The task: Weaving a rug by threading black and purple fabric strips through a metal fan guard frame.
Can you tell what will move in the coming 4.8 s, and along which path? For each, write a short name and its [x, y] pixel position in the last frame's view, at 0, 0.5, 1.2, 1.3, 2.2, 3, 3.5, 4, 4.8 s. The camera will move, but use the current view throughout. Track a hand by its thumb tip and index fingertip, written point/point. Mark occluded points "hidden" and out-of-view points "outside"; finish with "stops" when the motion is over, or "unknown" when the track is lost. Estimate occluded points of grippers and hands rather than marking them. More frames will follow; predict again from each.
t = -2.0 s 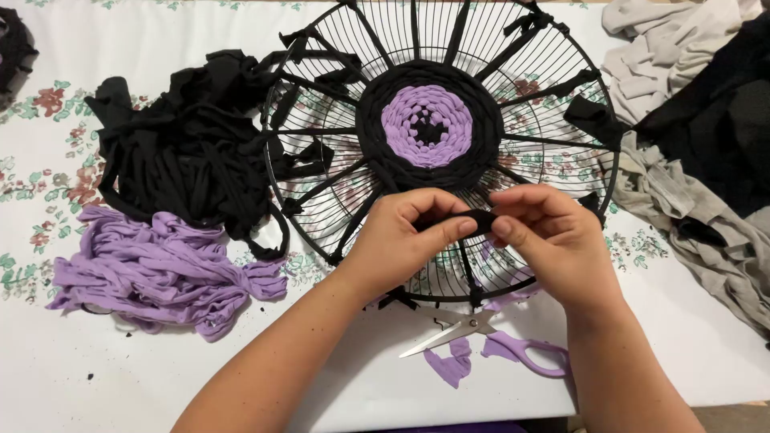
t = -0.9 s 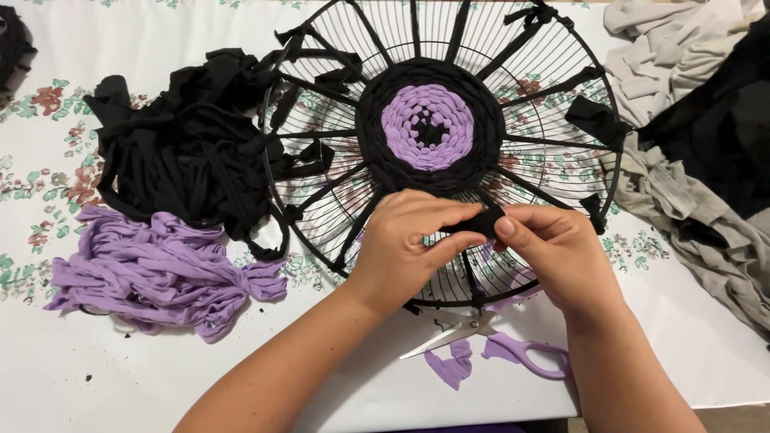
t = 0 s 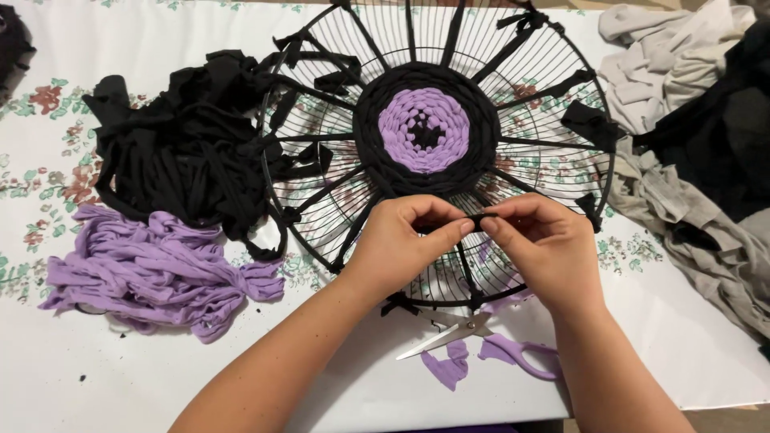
purple-handled scissors: [474, 327] [474, 327] [474, 327] [490, 310] [501, 205] [484, 207] [477, 210] [478, 211] [487, 165]
short black fabric strip tail: [474, 223] [477, 208] [439, 200] [443, 201] [410, 189] [409, 191] [401, 192] [404, 193] [448, 179]
left hand: [466, 228]/[462, 224] [469, 223]/[470, 216] [448, 213]/[452, 202] [455, 217]/[458, 204] [437, 198]/[440, 186] [440, 198]/[443, 192] [435, 195]/[434, 195] [435, 195]/[434, 194] [441, 187]/[434, 178]
right hand: [488, 223]/[494, 213] [485, 225]/[491, 213] [533, 356]/[524, 294] [529, 349]/[523, 299] [519, 272]/[550, 210] [498, 268]/[526, 231] [486, 267]/[517, 237] [484, 267]/[516, 238] [500, 210]/[474, 181]

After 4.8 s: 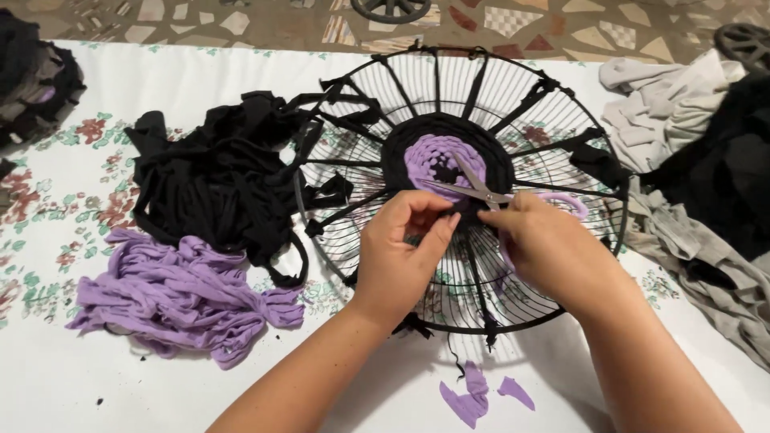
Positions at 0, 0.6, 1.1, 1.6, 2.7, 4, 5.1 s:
long black fabric strip: hidden hidden [292, 246] [295, 252] [523, 305] [492, 357] [494, 356]
short black fabric strip tail: [464, 215] [486, 236] [494, 250] [443, 204] stops
left hand: [453, 219]/[447, 211] [471, 241]/[475, 221] [275, 230]/[264, 228] [309, 238]/[296, 194] [449, 309]/[453, 296] [462, 271]/[455, 266] [470, 279]/[450, 230]
right hand: [508, 242]/[482, 213] [483, 251]/[463, 226] [477, 254]/[467, 231] [475, 299]/[450, 261] [627, 232]/[613, 247] [480, 269]/[472, 256] [482, 266]/[475, 259]

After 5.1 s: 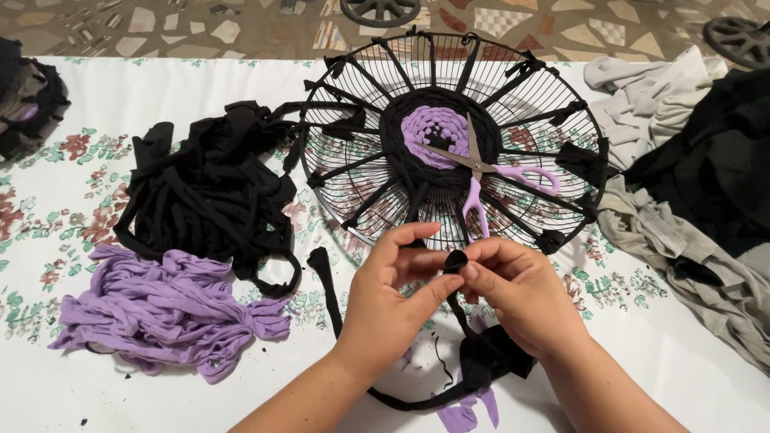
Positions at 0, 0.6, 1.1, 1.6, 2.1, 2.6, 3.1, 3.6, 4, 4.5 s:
purple-handled scissors: [479, 168] [479, 168] [482, 174] [511, 148] [454, 220] [457, 221] [471, 207] [467, 210] [465, 211] [476, 212]
round fan guard with black and purple weaving: [444, 142] [444, 142] [444, 142] [437, 159] stops
long black fabric strip: [481, 361] [481, 360] [489, 354] [495, 349] [492, 357] stops
left hand: [454, 283]/[434, 233] [450, 279]/[431, 234] [422, 244]/[409, 220] [438, 273]/[434, 254] [460, 235]/[460, 196] [443, 229]/[437, 183] [428, 184]/[399, 162] [422, 187]/[392, 161] [424, 186]/[393, 166] [427, 188]/[398, 170]
right hand: [469, 269]/[462, 262] [472, 278]/[463, 262] [522, 182]/[521, 174] [573, 149]/[567, 139] [493, 235]/[493, 219] [461, 283]/[481, 240] [458, 272]/[497, 228] [454, 279]/[498, 229] [451, 280]/[492, 241] [468, 261]/[497, 251]

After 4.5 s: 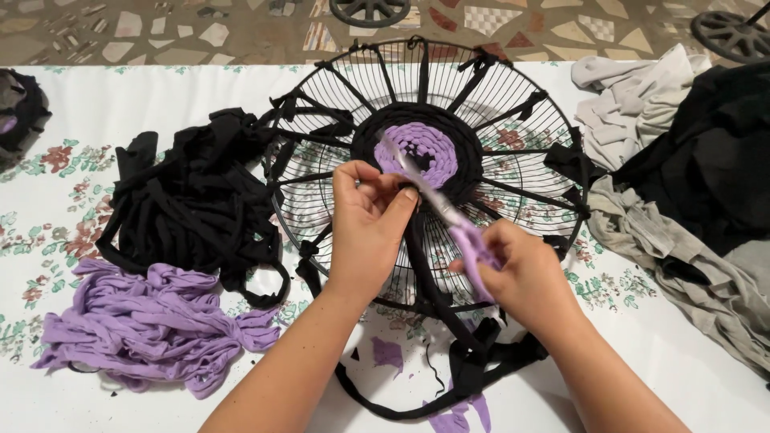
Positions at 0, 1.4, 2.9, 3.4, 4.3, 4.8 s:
purple-handled scissors: [451, 216] [544, 254] stops
round fan guard with black and purple weaving: [421, 162] [412, 153] [425, 184] stops
short black fabric strip tail: hidden hidden [429, 208] [451, 249] [446, 236] [451, 225]
left hand: [410, 192]/[380, 176] [449, 241]/[445, 230] [387, 207]/[381, 196] [438, 292]/[433, 234] [446, 234]/[443, 232] [445, 238]/[449, 232]
right hand: [454, 264]/[483, 252] [553, 258]/[569, 262] [473, 214]/[474, 212] [432, 265]/[431, 257] [462, 244]/[461, 233] [478, 239]/[464, 220]

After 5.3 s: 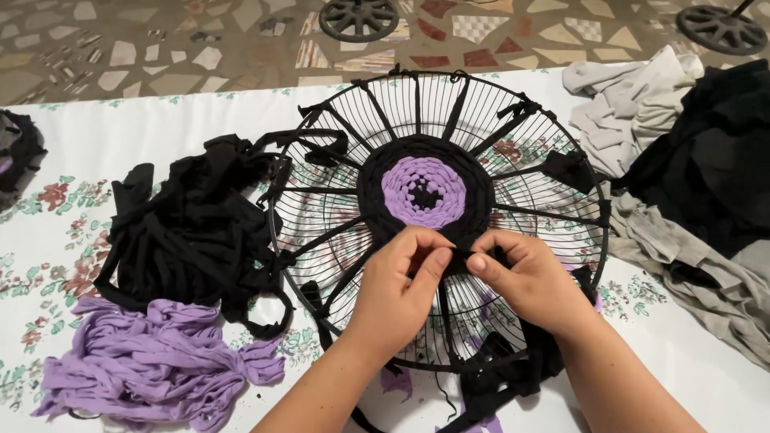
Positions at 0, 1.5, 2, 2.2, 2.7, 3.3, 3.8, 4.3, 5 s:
long black fabric strip: [496, 373] [491, 377] [487, 378] [491, 380] [542, 353] [539, 336] [527, 328] [485, 262] [459, 288]
short black fabric strip tail: [456, 256] [453, 262] [448, 267] [423, 262] [389, 261] [405, 240] [400, 237] hidden hidden
left hand: [447, 255]/[445, 254] [449, 260]/[448, 256] [452, 265]/[445, 261] [374, 222]/[379, 221] [340, 210]/[344, 214] [395, 223]/[399, 226] [411, 230]/[404, 231] [444, 262]/[443, 260] [433, 246]/[430, 242]
right hand: [471, 263]/[476, 269] [476, 256]/[462, 255] [470, 249]/[467, 260] [479, 240]/[466, 251] [622, 180]/[621, 156] outside/[405, 432] [518, 294]/[515, 285] [502, 251]/[480, 214] [472, 286]/[454, 236]

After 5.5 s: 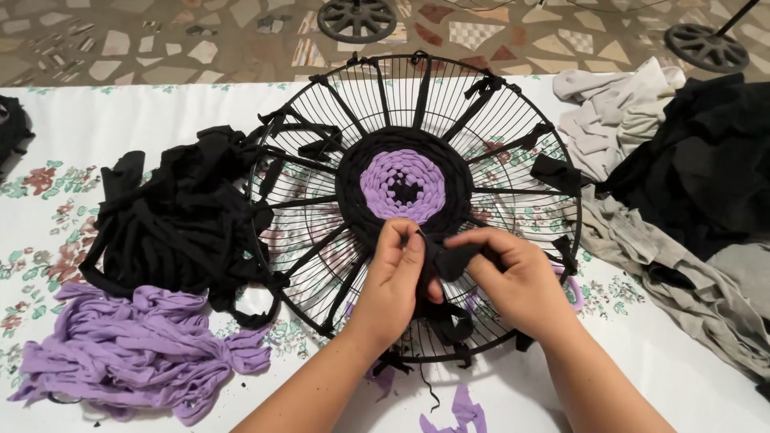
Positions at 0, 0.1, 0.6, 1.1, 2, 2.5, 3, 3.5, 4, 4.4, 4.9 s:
long black fabric strip: [448, 267] [449, 265] [457, 261] [461, 254] [449, 264] [468, 248] [459, 250] [459, 251] [451, 255] [450, 263] [454, 263]
left hand: [416, 238]/[422, 241] [417, 237]/[426, 243] [441, 249]/[442, 249] [451, 258]/[450, 255] [435, 253]/[433, 239] [388, 220]/[408, 221] [464, 270]/[467, 239] [442, 249]/[451, 248] [449, 258]/[439, 253] [436, 246]/[437, 246] [439, 252]/[438, 247]
right hand: [471, 263]/[453, 245] [469, 268]/[447, 242] [488, 251]/[471, 250] [482, 240]/[475, 229] [460, 257]/[451, 257] [421, 374]/[396, 338] [471, 251]/[467, 252] [480, 238]/[474, 224] [461, 251]/[454, 229] [465, 249]/[455, 253] [472, 238]/[462, 247]

